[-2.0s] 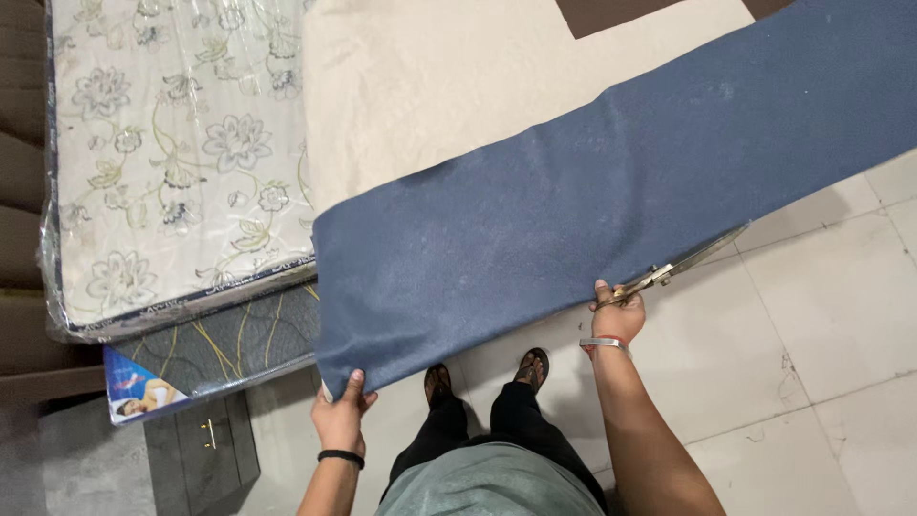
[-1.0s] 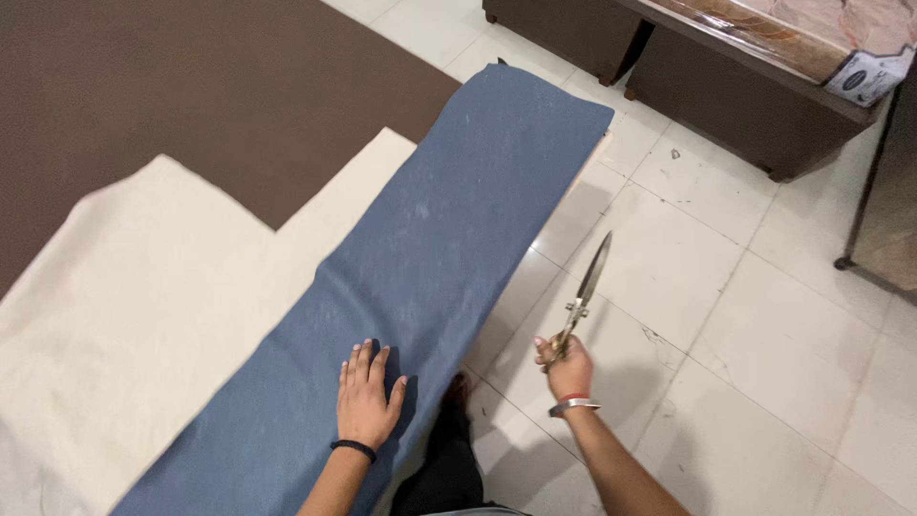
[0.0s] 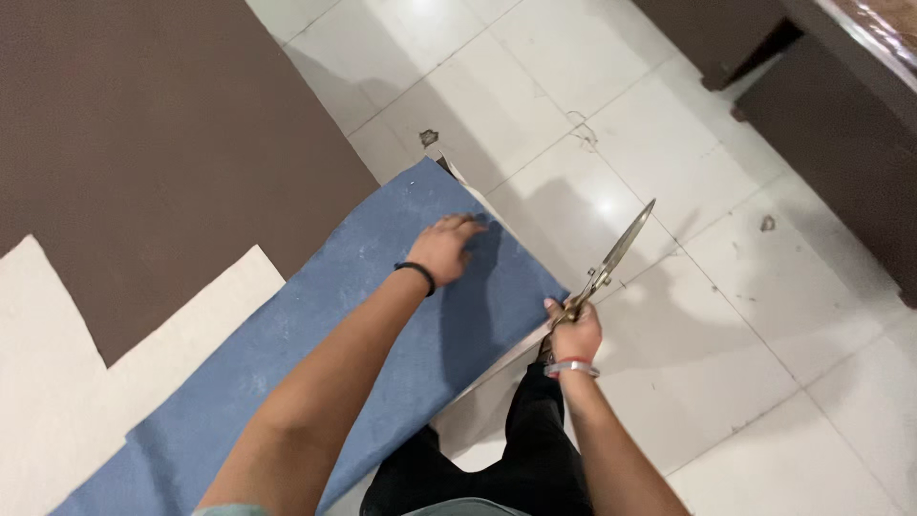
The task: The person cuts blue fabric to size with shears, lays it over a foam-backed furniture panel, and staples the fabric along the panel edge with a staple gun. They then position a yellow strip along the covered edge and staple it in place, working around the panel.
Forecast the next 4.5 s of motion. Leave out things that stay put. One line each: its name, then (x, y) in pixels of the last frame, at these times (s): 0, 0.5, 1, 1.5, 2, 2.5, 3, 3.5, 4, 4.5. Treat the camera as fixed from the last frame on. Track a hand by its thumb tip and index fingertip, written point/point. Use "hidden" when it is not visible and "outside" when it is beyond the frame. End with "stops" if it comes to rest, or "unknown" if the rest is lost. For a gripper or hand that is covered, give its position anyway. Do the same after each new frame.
large metal shears: (599, 277) (592, 292) (602, 248) (495, 193) (559, 231) (514, 180) (468, 120) (555, 214) (556, 226) (547, 217)
long blue fabric piece: (308, 373) (243, 408) (223, 428) (194, 434) (224, 438) (226, 433) (234, 404) (265, 403) (249, 416) (248, 422)
left hand: (468, 254)/(488, 223) (468, 239)/(474, 229) (419, 258)/(395, 227) (296, 271)/(282, 246) (336, 316)/(326, 295) (335, 299)/(328, 289) (311, 280)/(309, 277) (312, 380)/(271, 374) (358, 404)/(319, 388) (285, 480)/(286, 481)
right hand: (546, 293)/(563, 299) (539, 319)/(553, 322) (555, 296)/(578, 292) (491, 245)/(507, 236) (549, 286)/(560, 281) (493, 235)/(513, 231) (444, 176)/(461, 161) (545, 268)/(569, 261) (553, 275)/(564, 269) (542, 268)/(551, 258)

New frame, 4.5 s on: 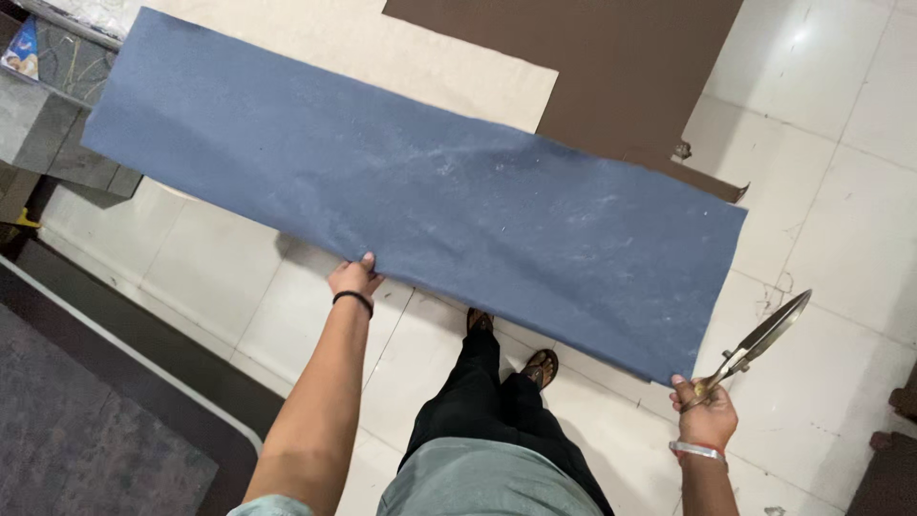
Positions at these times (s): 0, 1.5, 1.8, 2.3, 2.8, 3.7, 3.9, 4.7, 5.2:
large metal shears: (735, 360) (611, 169) (635, 201) (769, 307) (774, 301) (469, 174) (407, 167) (263, 156) (187, 110)
long blue fabric piece: (408, 193) (402, 209) (402, 209) (412, 219) (398, 200) (370, 168) stops
cream-backed fabric remnant: (351, 36) outside stops
left hand: (373, 247)/(369, 245) (465, 85)/(467, 81) (471, 81)/(473, 67) (520, 183)/(521, 171) (497, 178)/(506, 173) (362, 200)/(336, 168) (345, 175)/(326, 139) (248, 163)/(262, 166) (165, 115)/(162, 116)
right hand: (675, 375)/(690, 378) (578, 201)/(591, 205) (595, 228)/(608, 237) (717, 316)/(741, 338) (730, 325)/(739, 327) (470, 215)/(481, 221) (404, 203)/(417, 212) (251, 205)/(286, 184) (205, 167)/(231, 146)

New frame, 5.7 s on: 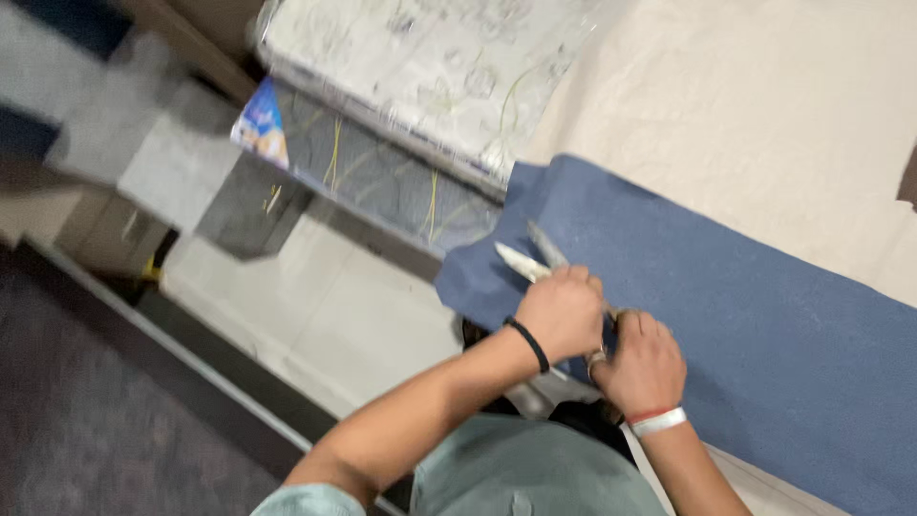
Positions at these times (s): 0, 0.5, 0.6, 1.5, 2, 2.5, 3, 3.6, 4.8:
large metal shears: (570, 287) (584, 313) (590, 325) outside outside outside outside outside (833, 292)
cream-backed fabric remnant: (752, 115) (752, 115) (752, 115) (752, 115) (752, 115) (752, 115) (738, 179) (760, 186) (706, 133)
left hand: (593, 315)/(586, 299) (594, 359)/(599, 347) (600, 373)/(610, 364) (784, 483)/(800, 469) outside outside outside outside outside
right hand: (592, 346)/(614, 319) (582, 382)/(619, 367) (589, 396)/(625, 381) outside outside outside outside outside (882, 339)/(889, 330)

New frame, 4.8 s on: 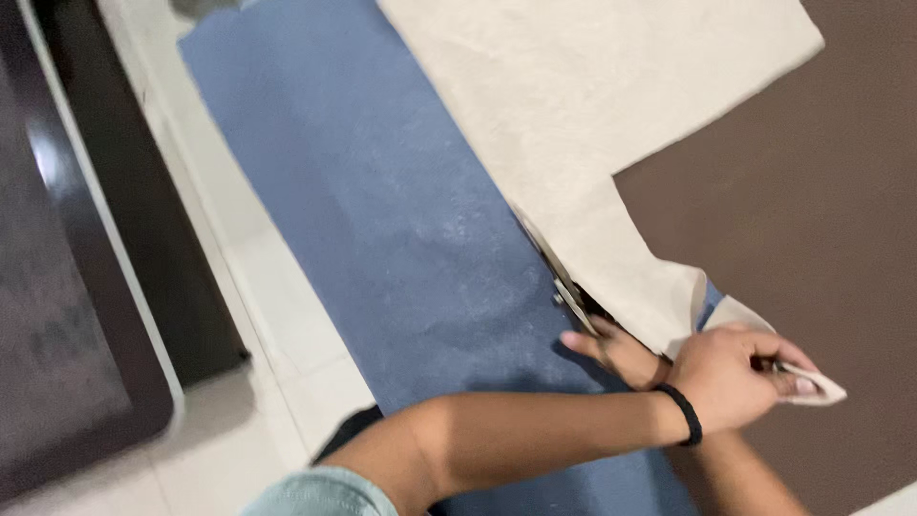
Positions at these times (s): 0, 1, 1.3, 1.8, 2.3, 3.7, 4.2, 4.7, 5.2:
large metal shears: (567, 291) (532, 235) (506, 192) (486, 152) (455, 90) outside outside (444, 191) (433, 466)
long blue fabric piece: (451, 272) (434, 269) (438, 254) (422, 245) (420, 254) (428, 225) (424, 215) (482, 330) (482, 330)
cream-backed fabric remnant: (587, 100) (600, 52) stops
left hand: (804, 389)/(800, 386) (423, 122)/(404, 72) (420, 112)/(400, 64) (421, 112)/(394, 58) (426, 119)/(398, 63) (432, 117)/(415, 61) (437, 124)/(418, 63) (434, 147)/(416, 84) (420, 143)/(420, 89)
right hand: (566, 344)/(587, 350) (527, 288)/(553, 300) (498, 239)/(518, 257) (475, 189)/(503, 211) (450, 138)/(472, 155) outside/(409, 19) outside (405, 222)/(408, 249) (374, 469)/(362, 494)

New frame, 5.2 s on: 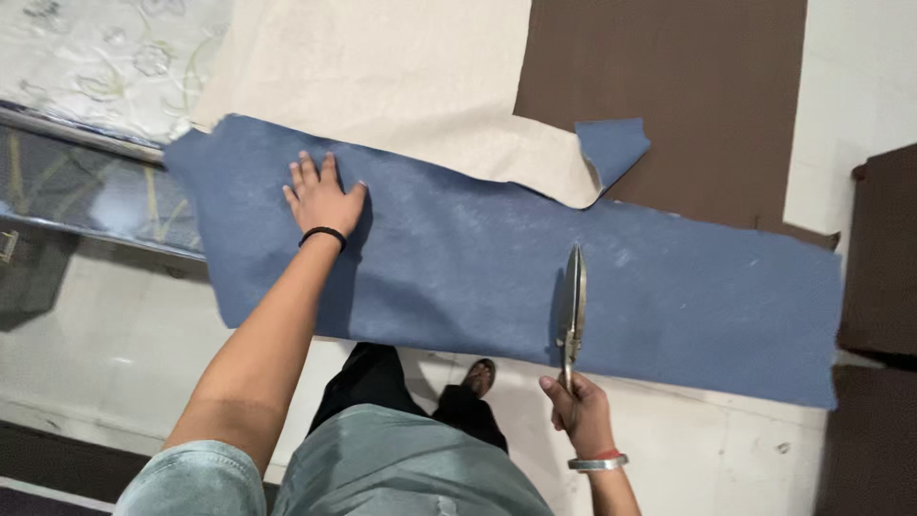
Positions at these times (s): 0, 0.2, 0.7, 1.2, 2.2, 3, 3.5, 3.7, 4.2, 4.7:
large metal shears: (570, 338) (539, 366) (319, 444) outside outside (46, 320) (96, 339) (117, 336) (219, 358) (314, 362)
long blue fabric piece: (509, 269) (509, 269) (509, 269) (509, 269) (408, 277) (405, 270) (406, 267) (401, 263) (426, 273) (457, 287)
left hand: (362, 182)/(326, 152) (335, 178)/(315, 151) unknown
right hand: (545, 379)/(554, 399) (513, 402)/(524, 430) (257, 477)/(281, 481) outside outside (9, 316)/outside (53, 323)/(45, 311) (91, 328)/(81, 317) (195, 348)/(186, 340) (288, 351)/(277, 341)

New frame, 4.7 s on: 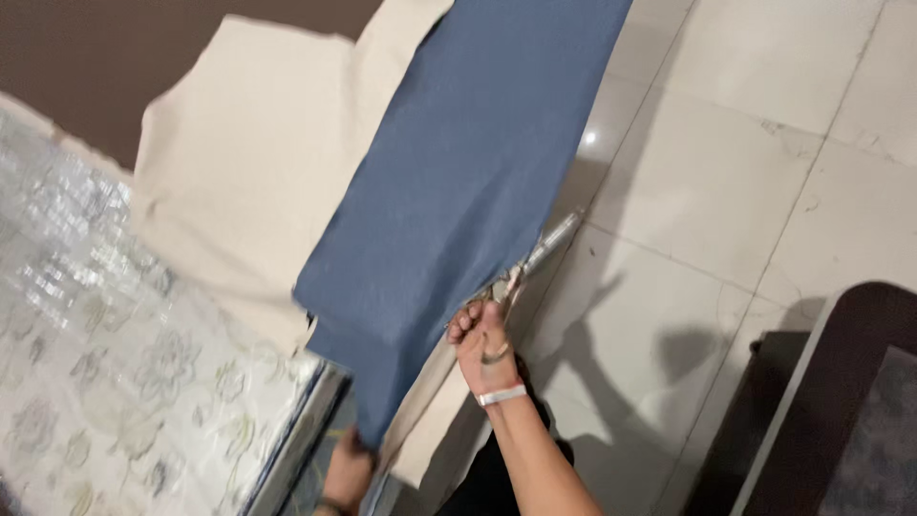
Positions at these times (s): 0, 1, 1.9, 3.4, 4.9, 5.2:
large metal shears: (512, 280) (559, 177) (585, 95) outside outside outside
long blue fabric piece: (480, 158) (505, 63) (514, 51) outside outside outside
left hand: (379, 439)/(375, 419) (471, 181)/(461, 155) (542, 103)/(527, 63) outside outside outside
right hand: (492, 302)/(481, 317) (548, 199)/(533, 220) (568, 102)/(558, 123) outside outside outside

